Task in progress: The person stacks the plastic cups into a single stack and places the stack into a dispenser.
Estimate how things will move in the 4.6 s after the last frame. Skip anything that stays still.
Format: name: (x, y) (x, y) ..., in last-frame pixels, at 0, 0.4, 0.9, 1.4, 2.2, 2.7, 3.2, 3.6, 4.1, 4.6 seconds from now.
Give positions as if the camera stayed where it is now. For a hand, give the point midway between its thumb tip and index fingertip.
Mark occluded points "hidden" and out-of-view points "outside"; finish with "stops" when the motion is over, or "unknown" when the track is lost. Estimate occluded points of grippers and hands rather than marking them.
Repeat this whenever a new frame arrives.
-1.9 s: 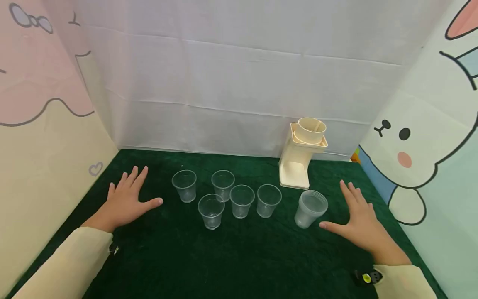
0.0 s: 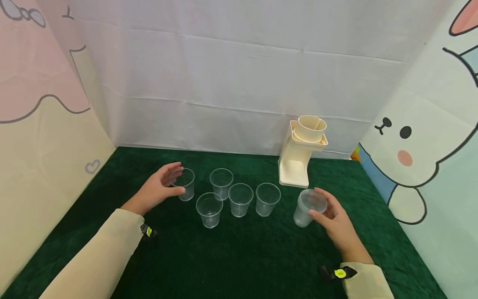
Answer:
clear plastic cup: (184, 184) (184, 184) (184, 182) (188, 173) (211, 160) (239, 170) (258, 178) (278, 179) (296, 179) (311, 179)
left hand: (181, 176) (181, 178) (182, 177) (186, 167) (208, 151) (237, 160) (257, 168) (279, 167) (295, 167) (312, 169)

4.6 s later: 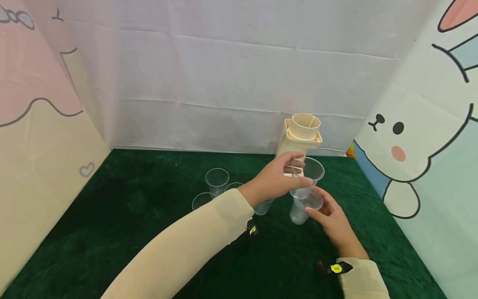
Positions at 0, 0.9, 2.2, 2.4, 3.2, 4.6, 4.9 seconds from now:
clear plastic cup: (305, 177) (314, 183) (310, 197) (309, 199) (307, 201) stops
left hand: (306, 166) (316, 174) (313, 187) (312, 189) (308, 190) (294, 213) (276, 214)

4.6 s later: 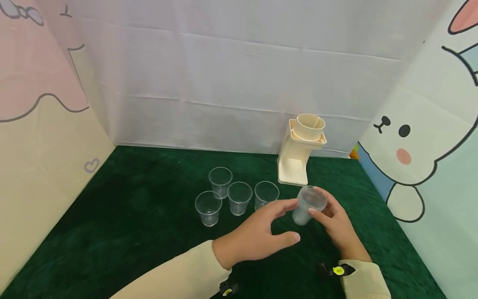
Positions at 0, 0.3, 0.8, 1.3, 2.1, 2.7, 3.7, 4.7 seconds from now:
left hand: (297, 214) (279, 214) (252, 205) (227, 201) (209, 196) (208, 202) (209, 204) (217, 201)

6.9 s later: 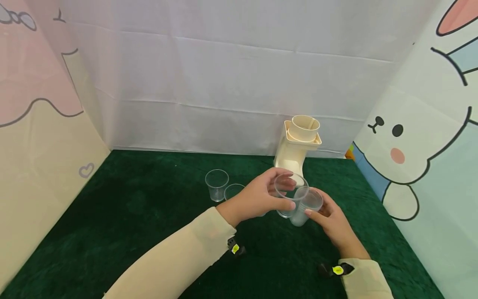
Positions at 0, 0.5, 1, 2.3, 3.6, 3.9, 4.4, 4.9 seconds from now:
clear plastic cup: (290, 194) (298, 188) (306, 180) (312, 187) (308, 199) stops
left hand: (293, 188) (301, 180) (308, 173) (314, 180) (311, 192) stops

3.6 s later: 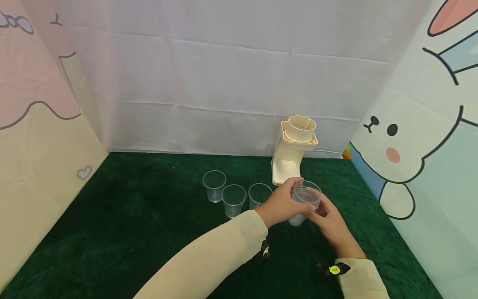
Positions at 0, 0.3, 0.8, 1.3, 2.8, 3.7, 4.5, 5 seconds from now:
left hand: (308, 191) (307, 193) (306, 193) (305, 190) (263, 177) (221, 159) (210, 170) (209, 175)

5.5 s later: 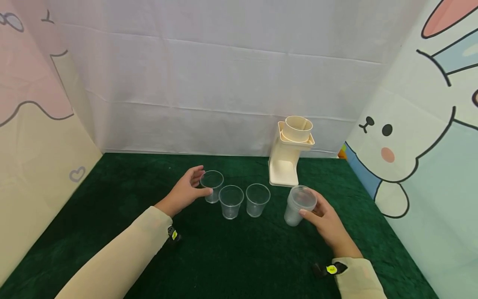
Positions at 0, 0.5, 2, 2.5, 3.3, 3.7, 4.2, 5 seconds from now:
clear plastic cup: (212, 186) (212, 186) (206, 173) (208, 170) (219, 166) (228, 170) (243, 173) (269, 183)
left hand: (206, 178) (210, 181) (208, 170) (210, 167) (220, 162) (229, 167) (245, 170) (272, 179)

